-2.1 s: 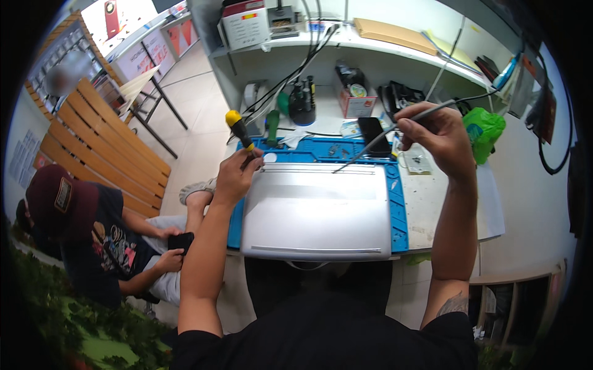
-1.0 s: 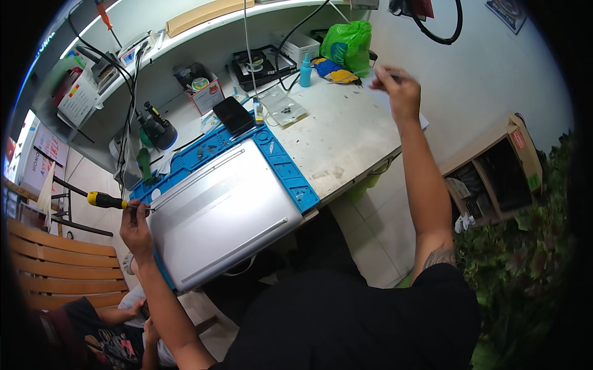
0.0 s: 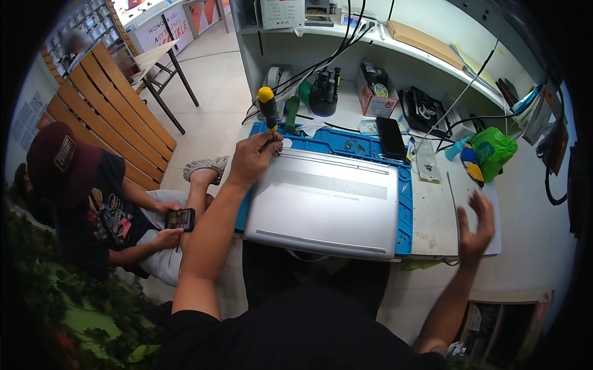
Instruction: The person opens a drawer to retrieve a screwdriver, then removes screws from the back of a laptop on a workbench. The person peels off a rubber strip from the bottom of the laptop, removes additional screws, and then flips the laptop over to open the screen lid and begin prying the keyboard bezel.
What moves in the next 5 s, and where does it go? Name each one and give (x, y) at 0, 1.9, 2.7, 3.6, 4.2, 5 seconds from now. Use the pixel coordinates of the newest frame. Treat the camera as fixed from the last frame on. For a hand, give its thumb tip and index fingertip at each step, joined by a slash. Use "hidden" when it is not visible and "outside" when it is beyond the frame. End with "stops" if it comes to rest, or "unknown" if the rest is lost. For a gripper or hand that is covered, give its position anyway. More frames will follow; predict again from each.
yellow and black screwdriver: (270, 115) (263, 118) (247, 105) (219, 126) (216, 134) (220, 126)
left hand: (278, 143)/(279, 141) (283, 139)/(276, 137) (271, 133)/(269, 129) (248, 145)/(245, 141) (248, 149)/(246, 145) (248, 146)/(246, 141)
right hand: (454, 212)/(472, 192) (239, 103)/(245, 87) (283, 156)/(284, 150) (279, 154)/(280, 156) (275, 156)/(282, 154) (282, 158)/(283, 157)

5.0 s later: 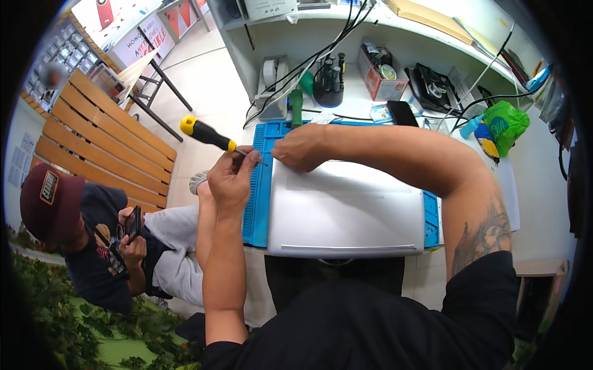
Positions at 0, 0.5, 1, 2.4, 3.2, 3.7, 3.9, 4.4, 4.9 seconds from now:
yellow and black screwdriver: (217, 139) (198, 152) (197, 149) (213, 224) (235, 158) (209, 155) (206, 154) (199, 153) (231, 148)
left hand: (253, 155)/(249, 149) (237, 159)/(233, 154) (231, 156)/(228, 153) (252, 237)/(244, 221) (264, 181)/(262, 168) (247, 184)/(245, 175) (241, 181)/(239, 173) (245, 182)/(240, 168) (263, 181)/(257, 174)
right hand: (292, 161)/(292, 159) (333, 150)/(328, 141) (435, 174)/(438, 165) (334, 287)/(334, 280) (391, 219)/(393, 206) (229, 156)/(217, 135) (209, 163)/(205, 144) (203, 159)/(197, 145) (211, 158)/(209, 143)

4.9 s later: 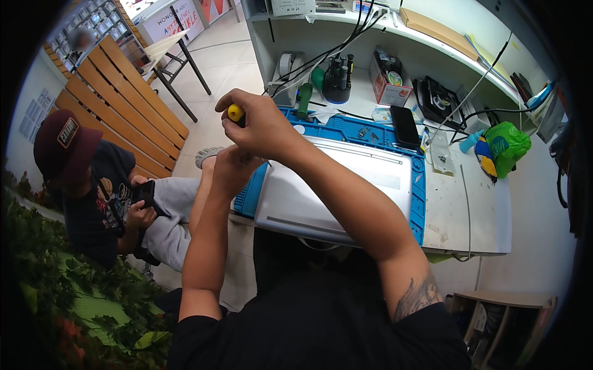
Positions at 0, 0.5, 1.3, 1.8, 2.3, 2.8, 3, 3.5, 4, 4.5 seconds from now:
yellow and black screwdriver: (239, 119) (236, 118) (204, 150) (202, 144) (301, 156) (233, 156) (239, 167) (234, 167) (212, 211) (292, 211)
long gray rubber strip: (324, 228) (324, 228) (324, 228) (324, 228) (324, 228) (353, 234) (352, 233) (321, 231) (293, 216) (288, 176)
left hand: (263, 156)/(259, 149) (263, 144)/(260, 140) (245, 167)/(240, 159) (243, 166)/(241, 158) (333, 200)/(335, 188) (268, 193)/(268, 181) (271, 204)/(270, 192) (265, 206)/(264, 194) (261, 231)/(261, 223) (313, 224)/(316, 219)
right hand: (220, 121)/(221, 110) (277, 166)/(278, 159) (423, 170)/(421, 171) (426, 173)/(422, 166) (389, 252)/(398, 237) (373, 252)/(379, 253) (353, 259)/(360, 260) (327, 234)/(331, 232) (262, 188)/(270, 189) (279, 134)/(288, 132)

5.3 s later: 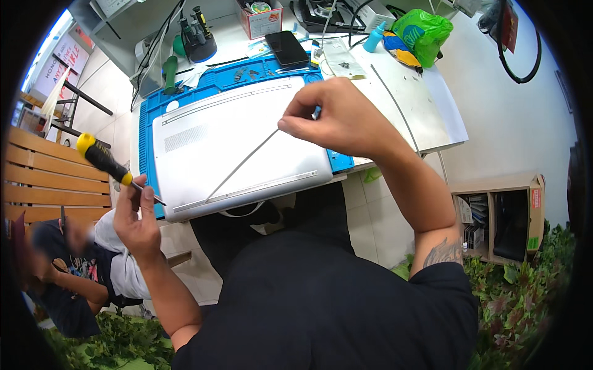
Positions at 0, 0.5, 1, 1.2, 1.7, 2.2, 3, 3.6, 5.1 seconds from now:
yellow and black screwdriver: (111, 166) (191, 91) (196, 82) stops
long gray rubber strip: (243, 164) (247, 190) (252, 197) (245, 198) (248, 202) (248, 203) (244, 206) (251, 205) (284, 190)
slim metal craft knife: hidden hidden hidden hidden hidden hidden (245, 13) (217, 81) (273, 163)
left hand: (148, 189)/(145, 178) (165, 116)/(165, 110) (186, 101)/(191, 92) (159, 66)/(161, 60) (179, 56)/(180, 52) (178, 45)/(180, 43) (236, 12)/(239, 7) (192, 89)/(190, 89) (299, 169)/(286, 165)
right hand: (283, 126)/(290, 123) (317, 182)/(321, 180) (315, 198)/(317, 192) (320, 194)/(320, 187) (318, 190)/(321, 188) (318, 192)/(324, 191) (315, 196)/(320, 194) (317, 195)/(323, 195) (314, 191)/(317, 190)

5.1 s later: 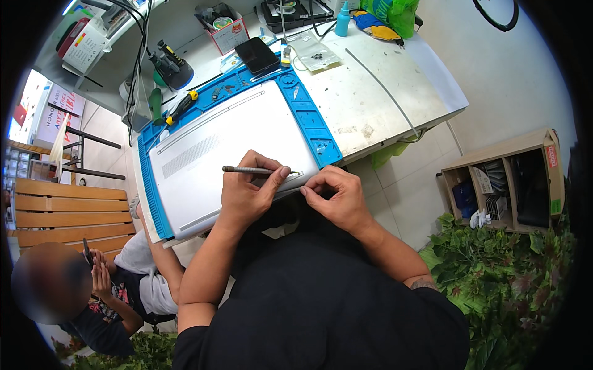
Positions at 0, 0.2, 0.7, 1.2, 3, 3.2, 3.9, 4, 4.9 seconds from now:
long gray rubber strip: (281, 193) (285, 192) (256, 201) (256, 198) (255, 197) (253, 197) (242, 201) (247, 202) (249, 202)
slim metal craft knife: (259, 170) (263, 176) (265, 150) (273, 137) (265, 135) (260, 136) (122, 195) (126, 195) hidden
left hand: (286, 172)/(273, 170) (289, 174)/(276, 173) (287, 156)/(273, 155) (294, 151)/(279, 147) (297, 151)/(286, 144) (293, 146)/(281, 140) (145, 198)/(132, 174) (144, 199)/(131, 175) (131, 186)/(127, 181)
right hand: (306, 190)/(310, 188) (306, 190)/(310, 188) (305, 189)/(308, 187) (303, 187)/(310, 187) (306, 180)/(307, 175) (305, 179)/(307, 176) (306, 177)/(310, 175) (309, 176)/(313, 175) (311, 168)/(317, 171)

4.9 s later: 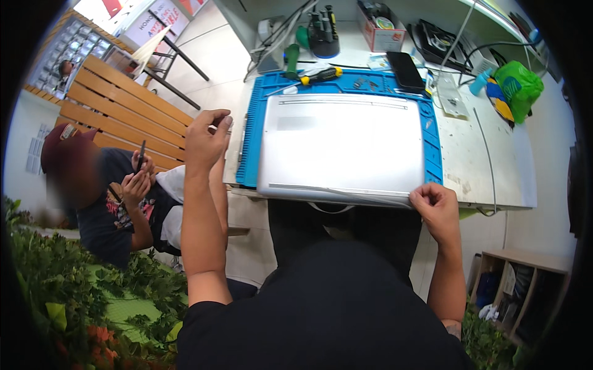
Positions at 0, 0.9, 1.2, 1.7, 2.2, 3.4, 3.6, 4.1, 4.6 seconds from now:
long gray rubber strip: (341, 193) (342, 188) (346, 189) (388, 195) (331, 190) (353, 192) (355, 188) stops
slim metal craft knife: hidden (345, 53) (355, 64) stops
left hand: (229, 119)/(226, 112) (320, 59)/(320, 55) (342, 81)/(345, 75) (375, 202)/(385, 196) (388, 204)/(400, 200) (401, 188)/(401, 182) (394, 188)/(402, 177) (397, 189)/(411, 179) (397, 187)/(409, 177)

